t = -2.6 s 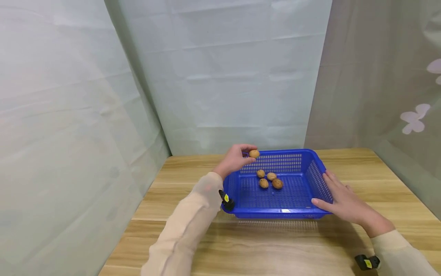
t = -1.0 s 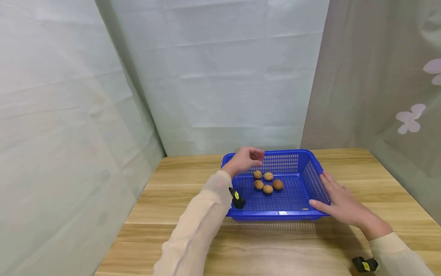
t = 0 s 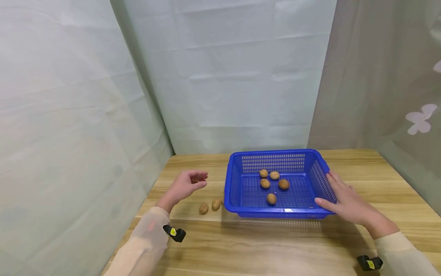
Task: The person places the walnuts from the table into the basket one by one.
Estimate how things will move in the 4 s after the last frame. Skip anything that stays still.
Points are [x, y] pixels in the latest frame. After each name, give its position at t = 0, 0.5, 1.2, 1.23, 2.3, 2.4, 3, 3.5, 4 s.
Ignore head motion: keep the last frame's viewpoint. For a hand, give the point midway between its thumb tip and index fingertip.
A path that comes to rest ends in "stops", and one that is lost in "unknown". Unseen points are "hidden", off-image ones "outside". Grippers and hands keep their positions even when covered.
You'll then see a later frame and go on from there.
walnut: [203, 209] [203, 209] [204, 208] [204, 208] [204, 204] [204, 201] [209, 185] [226, 169] [246, 156]
left hand: [200, 180] [192, 199] [199, 207] [199, 208] [200, 204] [199, 202] [205, 186] [222, 169] [243, 155]

